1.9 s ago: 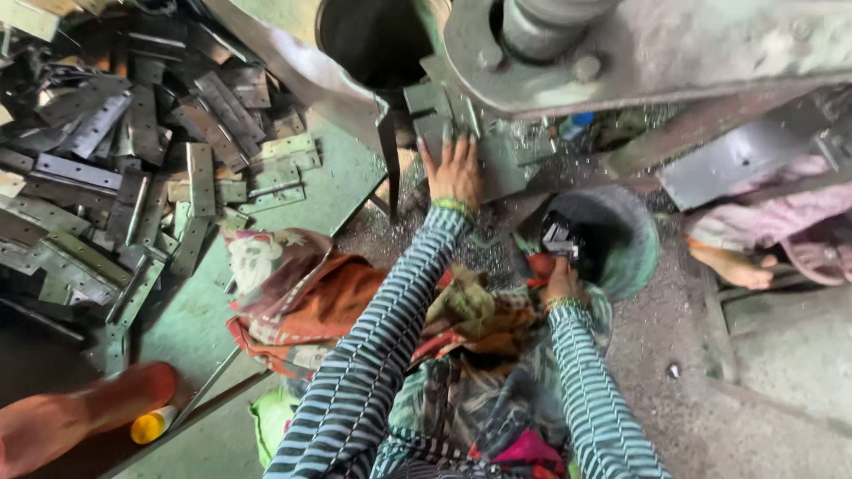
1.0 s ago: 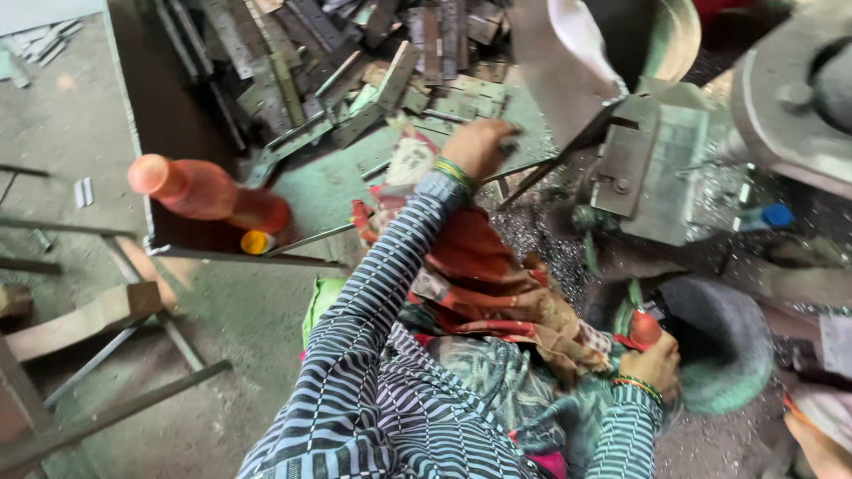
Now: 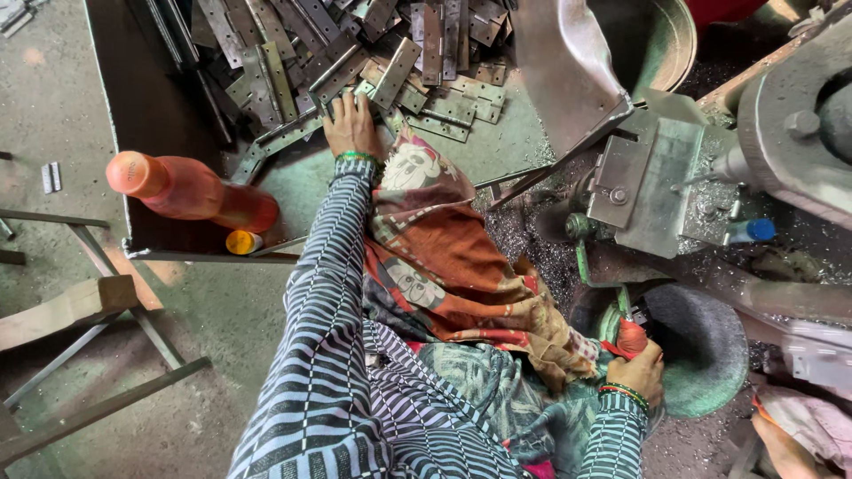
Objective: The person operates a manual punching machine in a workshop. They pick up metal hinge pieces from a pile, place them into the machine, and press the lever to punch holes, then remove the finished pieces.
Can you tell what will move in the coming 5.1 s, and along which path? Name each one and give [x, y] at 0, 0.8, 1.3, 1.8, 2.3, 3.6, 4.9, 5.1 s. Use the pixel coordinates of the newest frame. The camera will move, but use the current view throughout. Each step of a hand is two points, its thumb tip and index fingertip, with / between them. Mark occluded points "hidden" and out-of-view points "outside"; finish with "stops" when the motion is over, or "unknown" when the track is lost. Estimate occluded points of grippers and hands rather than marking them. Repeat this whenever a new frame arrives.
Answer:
lever with red knob: [631, 338] [624, 336] [622, 337] [620, 336] stops
steel hinge: [359, 101] [391, 78] [575, 164] [574, 217] [640, 224] [650, 213] [653, 198] [652, 195]
left hand: [366, 119]/[361, 92] [368, 94]/[366, 79] [557, 169]/[551, 148] [564, 214]/[564, 199] [606, 238]/[619, 197] [618, 259]/[631, 206] [620, 241]/[634, 192] [621, 232]/[635, 194]
right hand: [622, 359]/[649, 344] [615, 357]/[643, 344] [612, 359]/[641, 345] [610, 359]/[639, 345] [607, 358]/[636, 343] [599, 355]/[634, 341] [601, 355]/[635, 343] [606, 361]/[637, 344]

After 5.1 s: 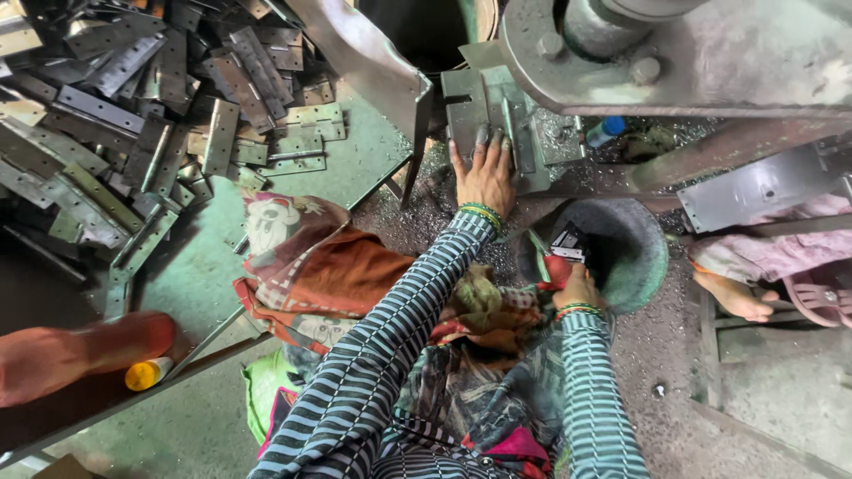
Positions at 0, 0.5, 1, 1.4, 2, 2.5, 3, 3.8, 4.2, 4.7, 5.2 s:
steel hinge: [511, 137] [510, 136] [512, 119] [510, 121] [511, 119] [510, 118] [509, 113] stops
left hand: [510, 177]/[505, 139] [504, 184]/[503, 141] [506, 162]/[505, 122] [505, 163]/[504, 122] [501, 163]/[503, 123] [502, 165]/[502, 125] [503, 160]/[502, 118] stops

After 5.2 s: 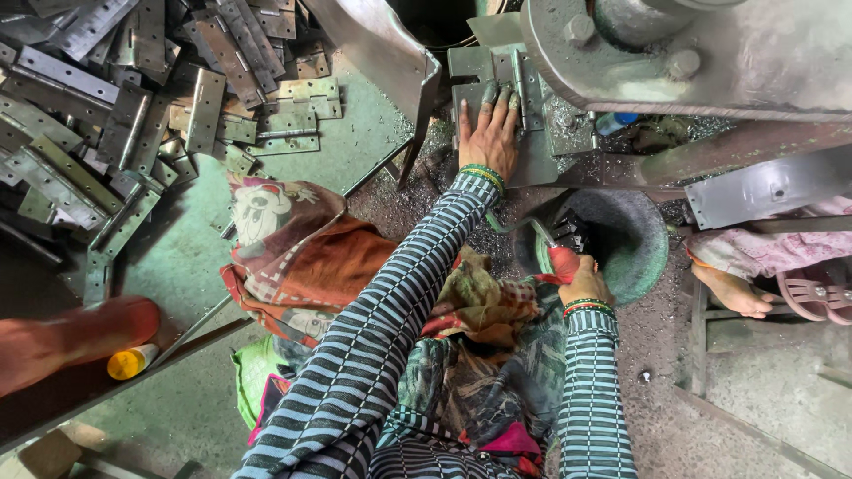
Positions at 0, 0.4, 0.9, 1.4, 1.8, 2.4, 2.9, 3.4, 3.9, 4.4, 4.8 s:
steel hinge: [520, 92] [519, 92] [517, 100] [516, 82] [512, 79] [511, 80] [521, 130] [522, 165] [543, 136] [505, 132] [513, 142]
left hand: [508, 144]/[512, 96] [506, 144]/[512, 97] [499, 151]/[510, 109] [499, 132]/[510, 88] [497, 129]/[508, 84] [490, 129]/[504, 86] [522, 181]/[509, 139] [497, 193]/[516, 180] [539, 153]/[531, 131] [508, 134]/[493, 125] [547, 191]/[543, 163]

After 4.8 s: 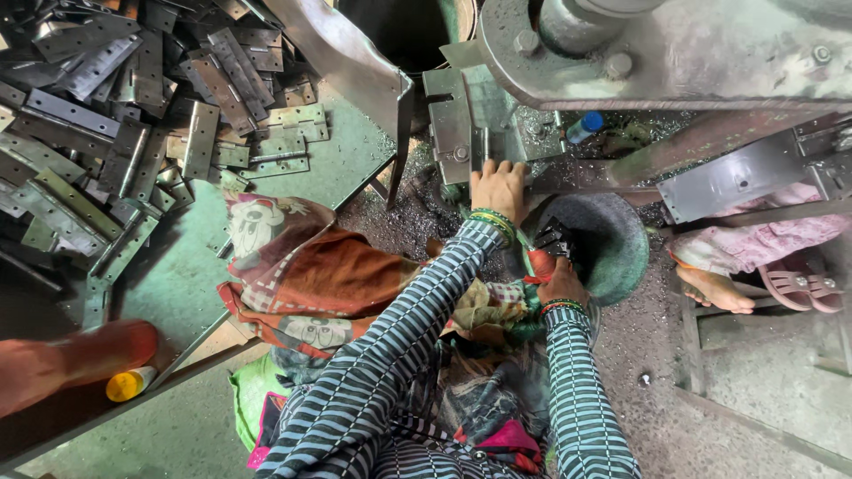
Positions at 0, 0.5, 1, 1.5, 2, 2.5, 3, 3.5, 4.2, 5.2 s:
left hand: [525, 195]/[520, 169] [495, 184]/[500, 148] [494, 196]/[494, 148] [498, 195]/[488, 141] [499, 213]/[498, 171] [513, 210]/[503, 166] [504, 214]/[503, 167] [500, 215]/[504, 169] [499, 215]/[505, 170] [494, 188]/[492, 150]

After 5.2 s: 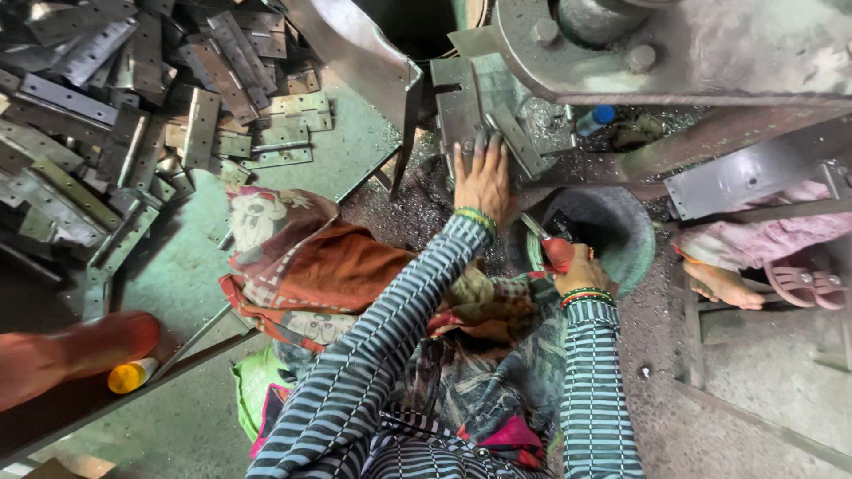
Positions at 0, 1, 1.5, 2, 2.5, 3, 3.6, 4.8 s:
lever with red knob: [558, 253] [549, 257] [549, 259] [555, 255] [549, 259] stops
steel hinge: [507, 144] [513, 158] [510, 145] [508, 145] [505, 144] [502, 129] [502, 110] [495, 109]
left hand: [500, 182]/[499, 143] [522, 194]/[505, 150] [518, 188]/[498, 140] [511, 191]/[497, 143] [489, 178]/[496, 141] [495, 172]/[493, 133] [491, 143]/[495, 116] [483, 155]/[489, 119]
right hand: [556, 276]/[578, 250] [546, 280]/[567, 256] [549, 278]/[567, 251] [559, 282]/[575, 253] [552, 282]/[567, 253] [547, 281]/[562, 255] stops

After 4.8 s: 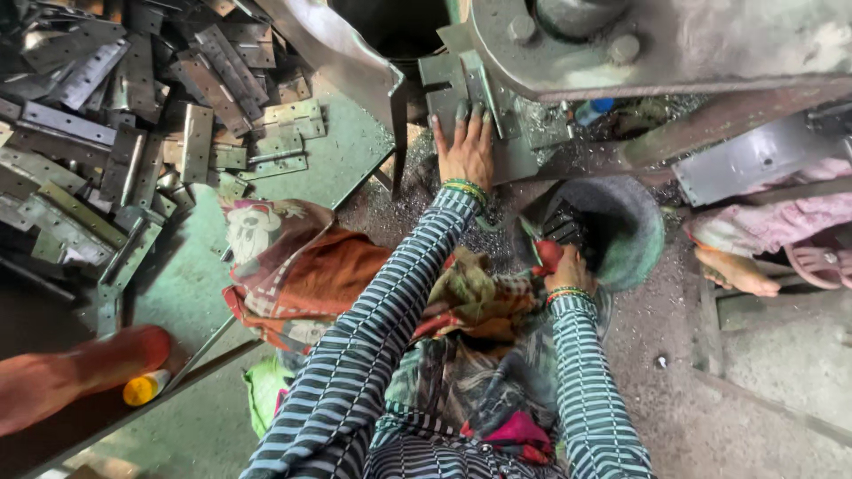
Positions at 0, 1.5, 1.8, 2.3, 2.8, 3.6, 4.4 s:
lever with red knob: [549, 255] [550, 254] [560, 251] [553, 254] [545, 253] [546, 252] [562, 241]
steel hinge: [490, 104] [491, 100] [490, 91] [487, 89] [482, 84] hidden hidden
left hand: [480, 151]/[484, 114] [481, 150]/[487, 115] [479, 141]/[488, 106] [474, 135]/[485, 101] [478, 129]/[485, 94] [449, 164]/[463, 125] [233, 240]/[194, 226]
right hand: [547, 276]/[566, 252] [551, 276]/[568, 251] [563, 278]/[578, 251] [560, 273]/[572, 245] [545, 273]/[559, 243] [551, 273]/[563, 247] [565, 264]/[576, 240]

